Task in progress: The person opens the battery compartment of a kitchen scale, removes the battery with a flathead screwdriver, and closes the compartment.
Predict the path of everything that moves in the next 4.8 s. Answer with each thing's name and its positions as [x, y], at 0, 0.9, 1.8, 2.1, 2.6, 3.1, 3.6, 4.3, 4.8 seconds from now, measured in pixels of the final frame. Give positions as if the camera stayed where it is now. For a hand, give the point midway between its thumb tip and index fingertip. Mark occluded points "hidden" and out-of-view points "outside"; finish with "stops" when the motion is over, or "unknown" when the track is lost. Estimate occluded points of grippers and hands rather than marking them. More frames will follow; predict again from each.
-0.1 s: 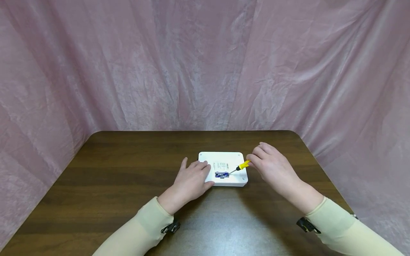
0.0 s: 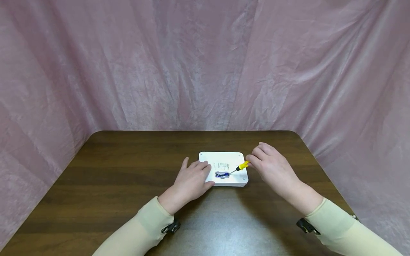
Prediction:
right hand: [247, 162] [254, 165] [250, 167] [253, 169] [252, 165] [247, 162] [245, 161] stops

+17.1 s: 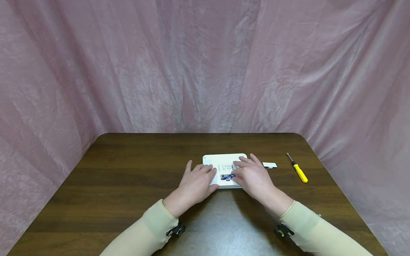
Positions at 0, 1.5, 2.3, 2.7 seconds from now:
small blue battery: [228, 176] [247, 171] [276, 170] [280, 172]
right hand: [231, 177] [250, 175] [277, 174] [281, 177]

